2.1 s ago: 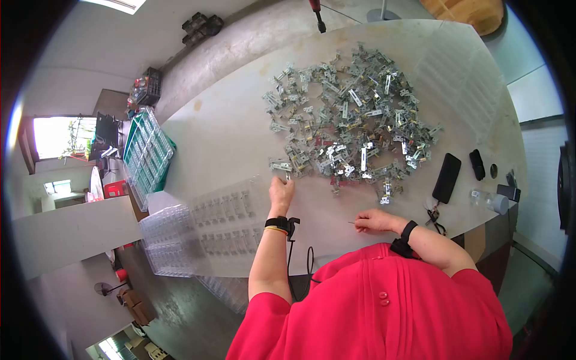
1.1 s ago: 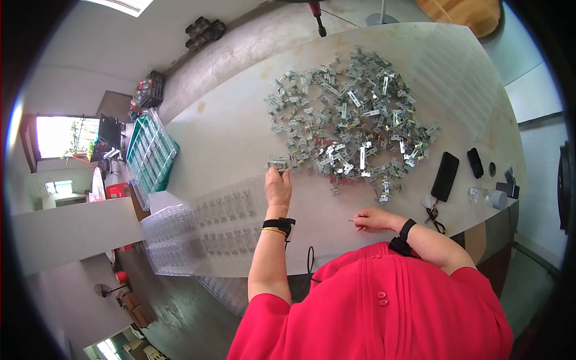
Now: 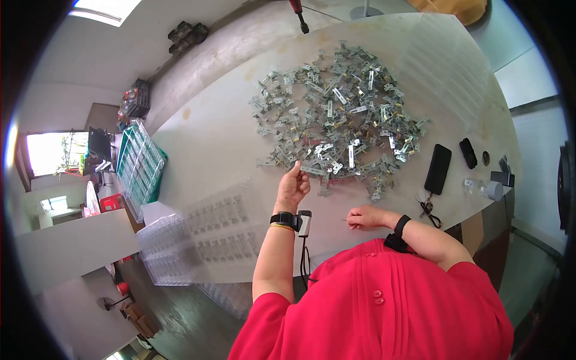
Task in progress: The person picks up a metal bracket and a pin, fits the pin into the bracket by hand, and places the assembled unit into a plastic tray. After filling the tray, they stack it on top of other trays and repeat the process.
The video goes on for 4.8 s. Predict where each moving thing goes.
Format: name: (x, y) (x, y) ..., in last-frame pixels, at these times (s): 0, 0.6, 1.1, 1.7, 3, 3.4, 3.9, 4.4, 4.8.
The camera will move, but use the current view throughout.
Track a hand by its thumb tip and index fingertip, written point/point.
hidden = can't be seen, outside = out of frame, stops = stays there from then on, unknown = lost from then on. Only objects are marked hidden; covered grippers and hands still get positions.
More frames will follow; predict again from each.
silver metal bracket: (311, 170) (301, 168) (297, 187) (325, 225) (350, 207) (307, 221) (276, 246) (284, 272) (308, 276)
thin metal pin: (345, 220) (344, 220) (351, 211) hidden hidden (334, 225) (285, 260) (286, 273) (298, 262)
left hand: (296, 159)/(301, 171) (286, 164)/(295, 175) (280, 180)/(295, 194) (289, 220)/(307, 233) (351, 215)/(345, 202) (296, 226)/(310, 229) (267, 253)/(282, 255) (278, 276)/(276, 273) (298, 279)/(293, 277)
right hand: (348, 219)/(348, 224) (347, 221)/(348, 225) (354, 208)/(352, 212) (355, 222)/(350, 223) (365, 199)/(363, 202) (342, 227)/(341, 228) (293, 267)/(298, 264) (292, 282)/(291, 273) (304, 278)/(306, 272)

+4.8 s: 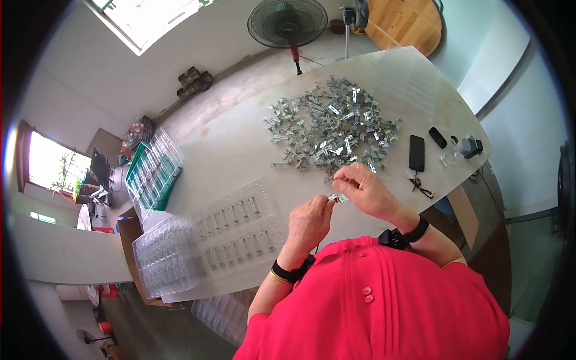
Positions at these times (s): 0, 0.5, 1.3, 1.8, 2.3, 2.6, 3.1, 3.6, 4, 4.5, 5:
silver metal bracket: (337, 198) (323, 174) (324, 167) (331, 177) (345, 206) (326, 191) (335, 182) (340, 162) (340, 168) (338, 182) (321, 194)
thin metal pin: (329, 177) (337, 169) (336, 164) hidden hidden hidden hidden hidden (349, 148) (336, 162) (327, 177)
left hand: (330, 201)/(325, 203) (317, 174)/(327, 183) (319, 167)/(328, 176) (324, 181)/(328, 189) (335, 205)/(332, 207) (320, 193)/(323, 202) (323, 175)/(339, 189) (334, 163)/(340, 153) (332, 162)/(337, 164) (327, 170)/(338, 177) (319, 185)/(317, 192)
right hand: (337, 180)/(338, 179) (344, 169)/(343, 171) (342, 163)/(343, 166) (343, 170)/(336, 173) (336, 182)/(335, 186) (340, 187)/(338, 187) (347, 173)/(346, 170) (357, 150)/(354, 153) (354, 146)/(351, 150) (345, 161)/(341, 160) (334, 178)/(333, 177)

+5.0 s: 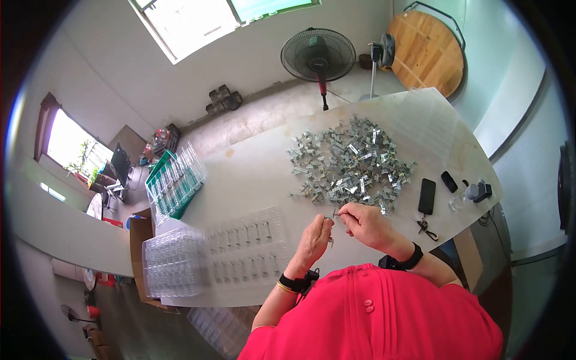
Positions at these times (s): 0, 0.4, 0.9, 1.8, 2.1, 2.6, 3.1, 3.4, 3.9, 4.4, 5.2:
silver metal bracket: (330, 229) (321, 234) (318, 243) (327, 232) (330, 228) (340, 217) (344, 216) (348, 222) (335, 223) (328, 227) (342, 213)
thin metal pin: (337, 214) (326, 222) (323, 229) (342, 205) (348, 198) (347, 197) (349, 204) (344, 207) (336, 212) hidden hidden
left hand: (329, 220)/(328, 226) (319, 227)/(320, 232) (315, 233)/(319, 240) (341, 235)/(336, 235) (325, 210)/(334, 218) (334, 205)/(344, 212) (344, 215)/(346, 219) (344, 228)/(344, 223) (334, 232)/(328, 232) (330, 234)/(324, 229) (338, 224)/(341, 224)
right hand: (343, 215)/(342, 214) (333, 224)/(332, 223) (328, 232)/(329, 228) (339, 225)/(338, 221) (355, 201)/(354, 201) (354, 198)/(353, 197) (356, 205)/(352, 202) (352, 217)/(345, 220) (340, 214)/(339, 215) (335, 219)/(334, 222) (353, 198)/(351, 201)

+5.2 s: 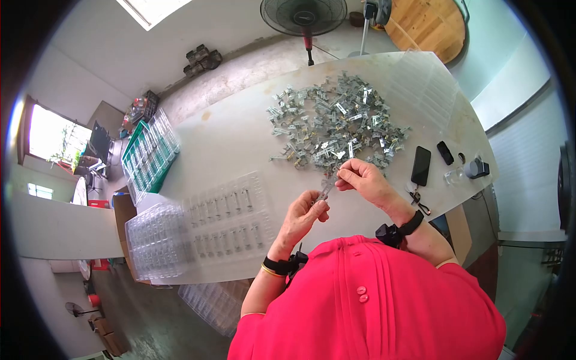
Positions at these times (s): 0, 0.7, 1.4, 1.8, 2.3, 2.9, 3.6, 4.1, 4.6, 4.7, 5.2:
silver metal bracket: (328, 187) (334, 179) (330, 188) (321, 201) (317, 218) (318, 224) (267, 217) (266, 228) (266, 222) (266, 221) hidden
thin metal pin: hidden hidden hidden (325, 188) (320, 201) (320, 203) (332, 192) (347, 207) stops
left hand: (323, 201)/(326, 200) (332, 190)/(327, 183) (325, 201)/(319, 195) (317, 215)/(311, 210) (312, 230)/(307, 223) (315, 232)/(309, 226) (270, 221)/(266, 224) (269, 231)/(264, 233) (269, 230)/(263, 230) (269, 223)/(264, 226) (281, 173)/(281, 178)
right hand: (341, 170)/(339, 174) (345, 182)/(345, 181) (336, 196)/(338, 200) (332, 189)/(330, 190) (325, 204)/(324, 206) (326, 205)/(325, 207) (335, 192)/(337, 193) (350, 209)/(352, 210) stops

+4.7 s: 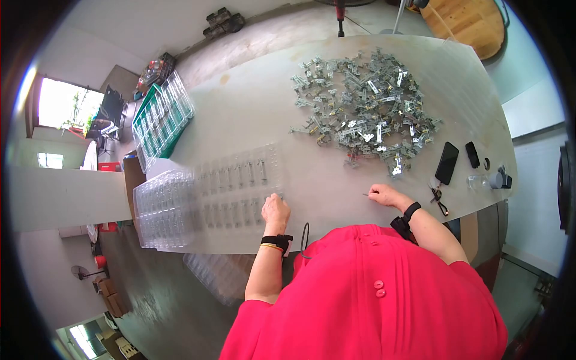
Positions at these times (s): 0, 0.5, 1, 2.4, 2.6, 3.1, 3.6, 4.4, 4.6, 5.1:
silver metal bracket: (298, 131) (298, 131) (300, 131) (345, 200) (346, 215) (339, 215) (318, 208) (351, 173) (352, 175) (352, 189)
thin metal pin: (366, 194) (366, 196) (366, 197) (348, 176) (341, 195) (345, 197) (345, 197) (357, 175) (357, 174) (354, 185)
left hand: (283, 200)/(277, 202) (301, 149)/(301, 153) (297, 132)/(298, 134) (341, 200)/(342, 200) (344, 212)/(345, 212) (345, 213)/(341, 208) (316, 196)/(325, 198) (346, 176)/(345, 178) (348, 177)/(345, 177) (352, 196)/(349, 194)
right hand: (370, 196)/(370, 196) (369, 197)/(370, 197) (370, 197)/(369, 199) (354, 179)/(350, 180) (349, 195)/(347, 196) (351, 201)/(350, 202) (352, 203)/(351, 206) (364, 178)/(364, 174) (365, 178)/(363, 170) (361, 189)/(361, 186)

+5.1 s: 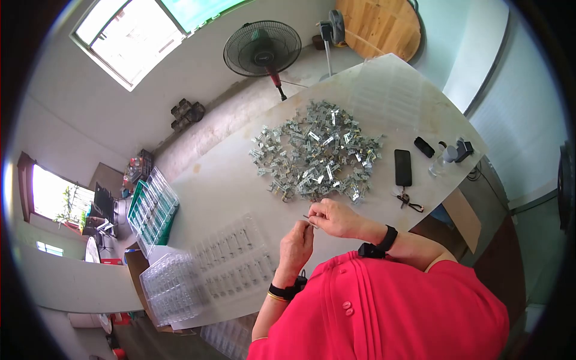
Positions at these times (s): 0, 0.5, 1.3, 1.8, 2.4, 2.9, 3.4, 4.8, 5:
silver metal bracket: (308, 221) (286, 233) (293, 243) (319, 230) (334, 212) (322, 221) (307, 240) (287, 215) (295, 209)
thin metal pin: (306, 217) (298, 230) (298, 239) hidden hidden hidden hidden (293, 215) (298, 211)
left hand: (310, 227)/(308, 227) (281, 234)/(288, 236) (292, 246)/(294, 248) (319, 237)/(317, 235) (338, 216)/(330, 216) (313, 219)/(320, 210) (302, 247)/(313, 237) (284, 218)/(283, 219) (289, 215)/(289, 213)
right hand: (312, 218)/(313, 216) (304, 233)/(306, 232) (306, 242)/(305, 241) (322, 226)/(324, 229) (338, 206)/(337, 211) (333, 201)/(333, 207) (316, 220)/(316, 226) (300, 217)/(302, 215) (306, 212)/(304, 203)

